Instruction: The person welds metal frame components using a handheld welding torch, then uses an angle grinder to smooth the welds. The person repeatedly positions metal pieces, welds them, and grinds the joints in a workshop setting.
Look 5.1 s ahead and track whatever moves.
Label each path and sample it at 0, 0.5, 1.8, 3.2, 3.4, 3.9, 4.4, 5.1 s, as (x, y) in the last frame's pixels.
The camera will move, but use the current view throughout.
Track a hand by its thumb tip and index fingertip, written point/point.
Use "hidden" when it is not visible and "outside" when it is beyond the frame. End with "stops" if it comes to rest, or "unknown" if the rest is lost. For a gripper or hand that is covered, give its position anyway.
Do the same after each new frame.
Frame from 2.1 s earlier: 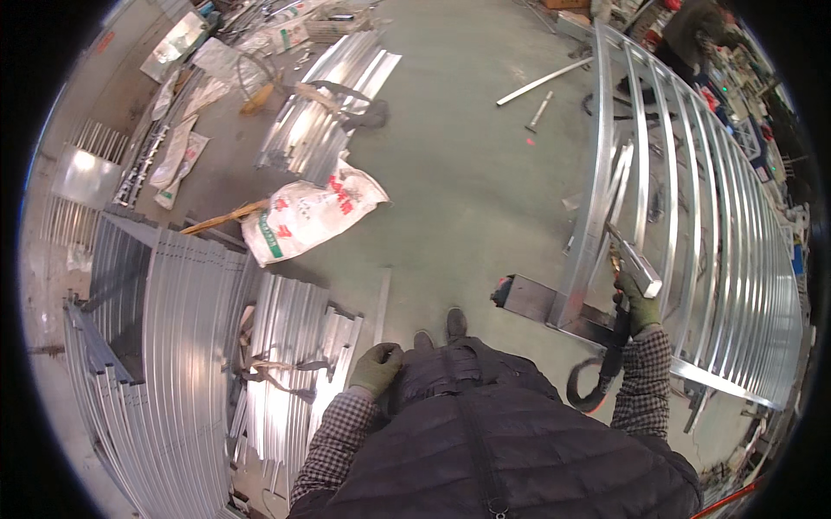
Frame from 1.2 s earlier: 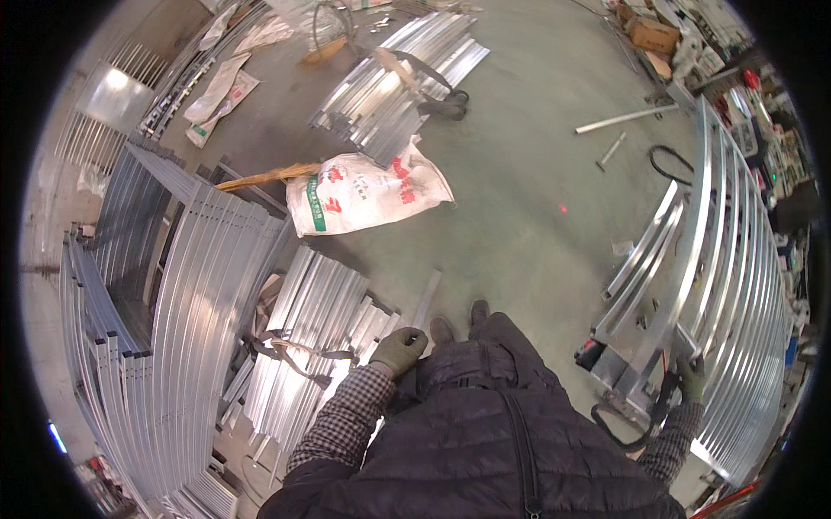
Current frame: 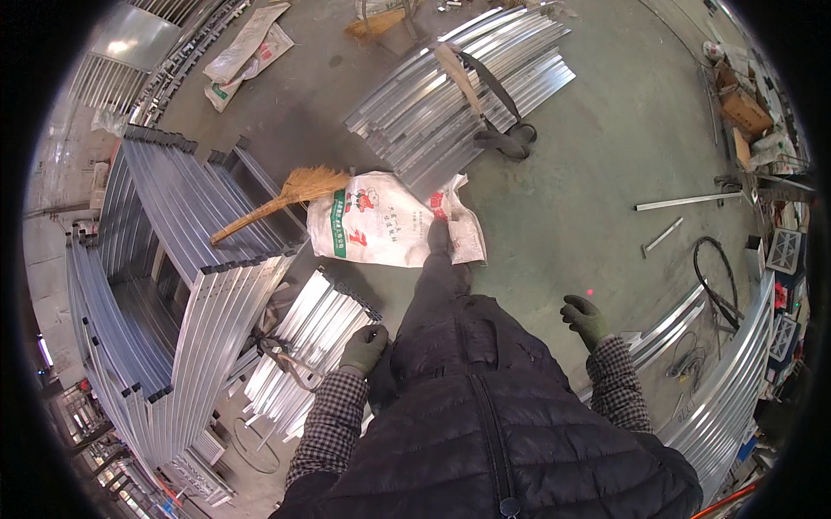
white printed woven sack: (392, 221) (392, 221) (386, 226) (400, 214) (382, 175) (278, 140) hidden hidden
short square metal tube: hidden hidden hidden hidden hidden (432, 271) (432, 271) (425, 248)
left hand: (385, 330)/(384, 335) (373, 331)/(370, 335) (408, 345)/(406, 344) (370, 345)/(374, 350) (372, 346)/(378, 346) (396, 364)/(400, 366) (407, 331)/(404, 326) (393, 328)/(390, 322)
right hand: (565, 308)/(565, 300) (558, 296)/(558, 291) (452, 243)/(459, 246) (429, 137)/(437, 132) (367, 71)/(372, 65) (269, 103)/(272, 94) (450, 268)/(455, 264) (432, 245)/(433, 236)

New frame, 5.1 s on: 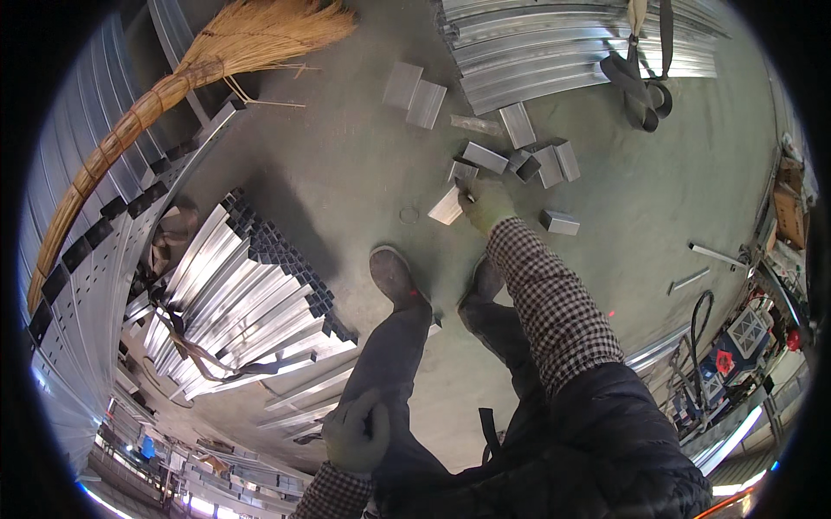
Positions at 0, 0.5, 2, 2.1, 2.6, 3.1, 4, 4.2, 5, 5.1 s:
short square metal tube: (448, 205) (444, 208) outside outside outside outside outside outside outside outside
short square metal tube: (462, 173) (459, 184) outside outside outside (659, 497) (660, 517) stops
left hand: (377, 405)/(374, 395) (375, 403)/(371, 393) outside/(581, 514) outside/(581, 516) outside/(606, 507) (652, 498)/(674, 480) outside outside outside outside
right hand: (459, 198)/(463, 179) (449, 209)/(459, 175) outside/(555, 497) outside/(559, 506) outside/(556, 518) outside outside outside outside outside

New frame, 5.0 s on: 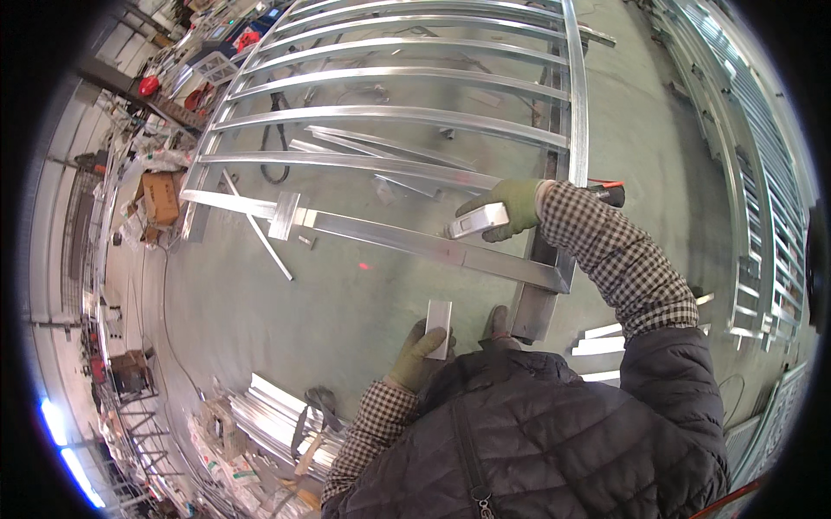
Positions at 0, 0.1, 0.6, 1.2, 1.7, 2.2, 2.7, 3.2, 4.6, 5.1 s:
handheld welding torch: (480, 221) (498, 213) (613, 374) (552, 406) (504, 388) (503, 385) (502, 378) (500, 380) (494, 374) (495, 372)
short square metal tube: (438, 330) (436, 319) (443, 289) (440, 283) (439, 292) (443, 298) stops
left hand: (441, 331)/(445, 318) (438, 323)/(444, 305) (445, 288)/(450, 277) (443, 269)/(450, 269) (444, 271)/(449, 272) (446, 260)/(453, 267) (452, 263)/(455, 267) (454, 262)/(457, 267) (452, 262)/(463, 267) (445, 257)/(453, 266)
right hand: (491, 242)/(462, 212) (507, 235)/(483, 196) (595, 381)/(592, 367) (524, 412)/(541, 392) (477, 397)/(498, 370) (478, 388)/(494, 372) (479, 382)/(493, 366) (477, 388)/(492, 367) (482, 378)/(494, 352) (481, 379)/(492, 356)

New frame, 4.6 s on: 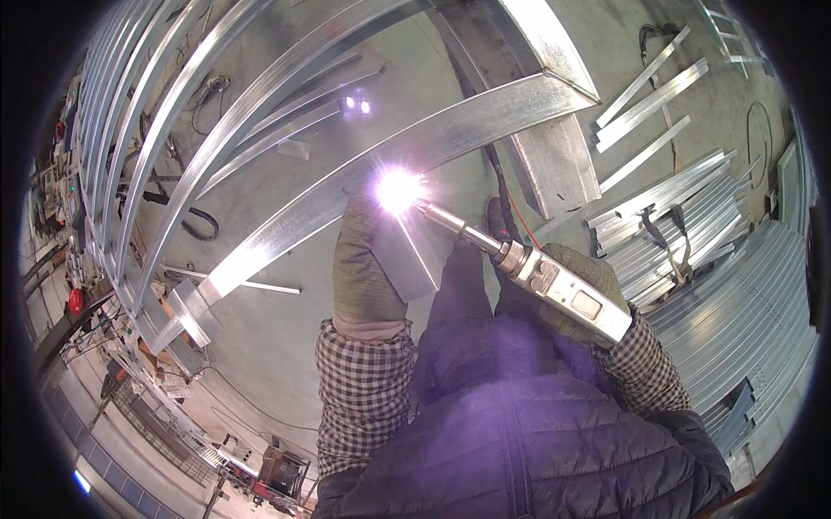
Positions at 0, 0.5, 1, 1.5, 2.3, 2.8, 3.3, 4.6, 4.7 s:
handheld welding torch: (552, 282) (551, 278) (545, 279) (544, 279) (538, 277) (536, 278) (577, 294) (552, 69) (551, 69)
short square metal tube: (406, 247) (405, 246) (407, 247) (406, 246) (404, 247) (403, 246) (399, 246) (441, 218) (441, 218)
left hand: (365, 195)/(393, 180) (355, 191)/(382, 186) (363, 192)/(387, 175) (363, 215)/(380, 183) (358, 197)/(380, 173) (364, 190)/(386, 170) (342, 196)/(376, 179) (437, 270)/(451, 230) (437, 269)/(451, 230)
right hand: (540, 294)/(532, 254) (539, 301)/(532, 260) (533, 296)/(524, 259) (530, 294)/(522, 248) (538, 278)/(525, 244) (524, 293)/(520, 246) (561, 318)/(564, 276) (617, 126)/(503, 56) (619, 133)/(499, 57)

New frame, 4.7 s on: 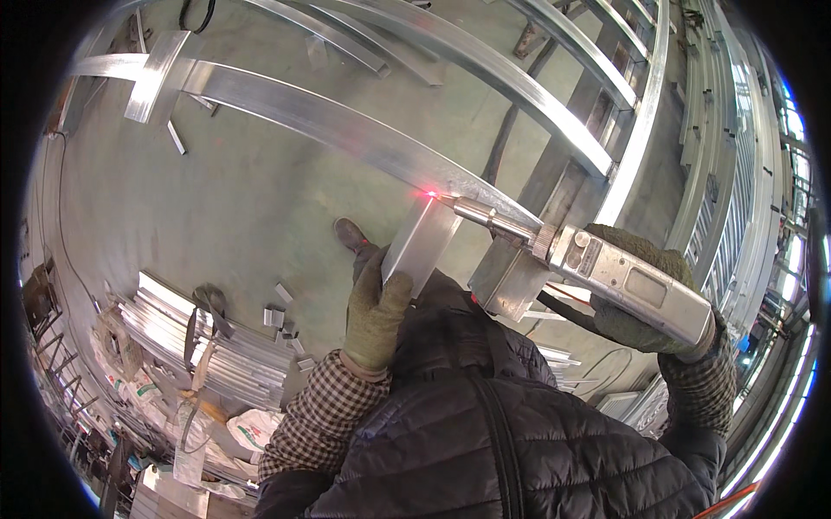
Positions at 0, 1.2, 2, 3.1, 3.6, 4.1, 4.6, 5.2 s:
handheld welding torch: (604, 270) hidden hidden hidden hidden (631, 287) (619, 261) (554, 125)
short square metal tube: (421, 244) (419, 255) (421, 257) (424, 261) (425, 265) (426, 246) (415, 241) (424, 236)
left hand: (401, 278)/(403, 252) (418, 286)/(407, 241) (413, 286)/(402, 243) (413, 289)/(402, 246) (407, 290)/(401, 240) (416, 274)/(384, 229) (420, 261)/(383, 218) (344, 341)/(325, 326)

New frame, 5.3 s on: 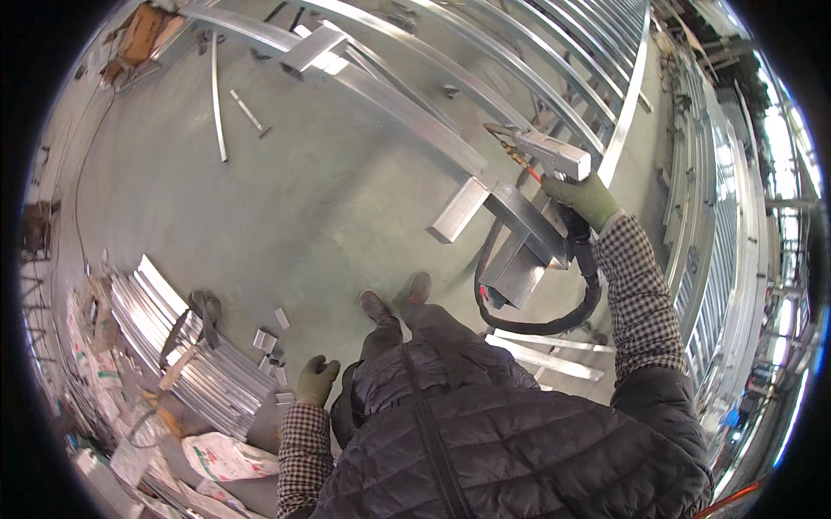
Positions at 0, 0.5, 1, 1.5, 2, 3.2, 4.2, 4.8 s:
short square metal tube: (267, 343) (267, 343) (267, 343) (267, 343) (267, 343) (257, 331) (276, 386) (365, 381)
short square metal tube: (260, 339) (260, 339) (260, 339) (260, 339) (260, 339) (250, 329) (271, 376) (365, 357)
left hand: (337, 362)/(324, 357) (360, 391)/(359, 393) (365, 415)/(367, 414) (329, 419)/(335, 417) (313, 405)/(313, 404) (304, 400)/(304, 399) (275, 386)/(266, 366) (347, 350)/(337, 328)
right hand: (543, 186)/(548, 173) (592, 160)/(591, 129) (366, 369)/(340, 347) (287, 364)/(289, 349) (280, 330)/(286, 322) (270, 323)/(269, 317) (292, 387)/(292, 378) (545, 257)/(557, 225)

